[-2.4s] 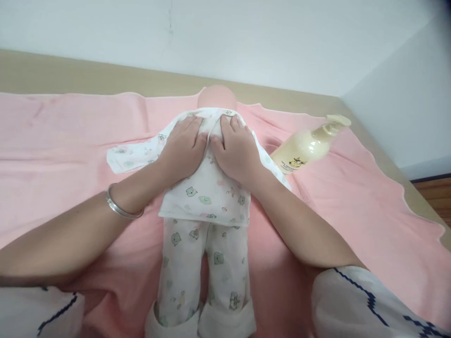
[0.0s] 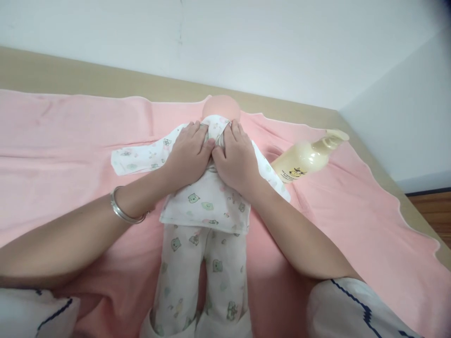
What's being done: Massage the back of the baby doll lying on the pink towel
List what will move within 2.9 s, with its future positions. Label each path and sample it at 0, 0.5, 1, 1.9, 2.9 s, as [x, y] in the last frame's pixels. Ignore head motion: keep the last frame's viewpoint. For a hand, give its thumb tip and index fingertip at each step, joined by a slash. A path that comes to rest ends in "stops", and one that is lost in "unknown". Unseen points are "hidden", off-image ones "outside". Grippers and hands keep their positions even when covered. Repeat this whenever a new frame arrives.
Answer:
left hand: [211, 137]/[208, 126] [208, 146]/[208, 153] [214, 154]/[218, 142] [210, 150]/[212, 158] [197, 133]/[207, 130]
right hand: [220, 146]/[227, 125] [216, 152]/[226, 134] [224, 141]/[228, 145] [218, 152]/[222, 134] [205, 167]/[196, 149]

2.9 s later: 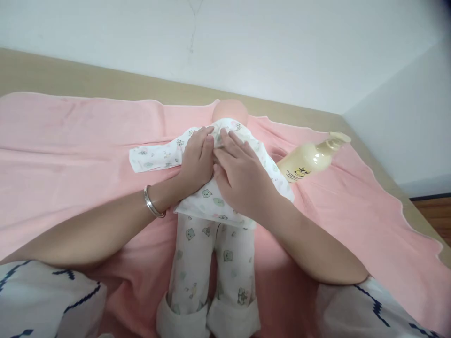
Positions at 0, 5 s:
baby doll in white patterned pajamas: [219, 188] [228, 191]
left hand: [210, 133]/[217, 130] [208, 136]/[221, 145]

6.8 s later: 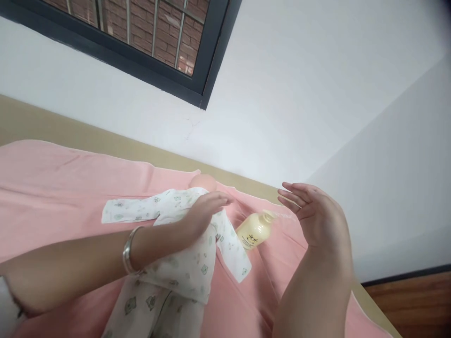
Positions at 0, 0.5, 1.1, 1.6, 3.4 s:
left hand: [228, 200]/[235, 200] [248, 188]/[259, 198] [246, 191]/[262, 196] [219, 178]/[229, 180] unknown
right hand: [306, 188]/[295, 188] [269, 185]/[269, 185] [254, 188]/[247, 199] [249, 185]/[248, 195] [254, 195]/[253, 192]

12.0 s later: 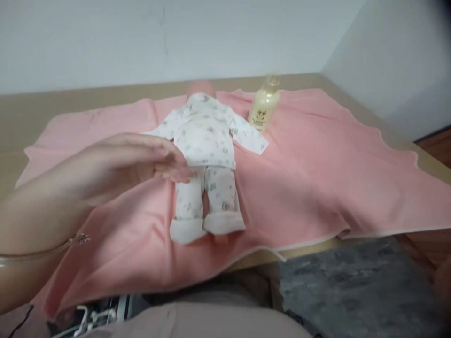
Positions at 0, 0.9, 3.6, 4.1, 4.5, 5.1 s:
baby doll in white patterned pajamas: [204, 141] [204, 141] [204, 141] [202, 151] [204, 155] [204, 154]

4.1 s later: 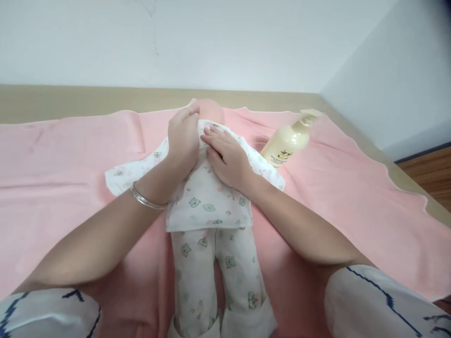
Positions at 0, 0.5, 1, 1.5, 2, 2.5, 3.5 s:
left hand: [196, 114]/[205, 102] [201, 148]/[214, 138] [189, 151]/[200, 139] [190, 150]/[199, 137] [188, 151]/[199, 137] [191, 150]/[193, 128] [207, 162]/[208, 138]
right hand: [210, 148]/[199, 136] [213, 146]/[212, 126] [198, 166]/[186, 149] [199, 167]/[193, 147] [198, 173]/[189, 153] [195, 178]/[190, 151] [212, 143]/[216, 125]

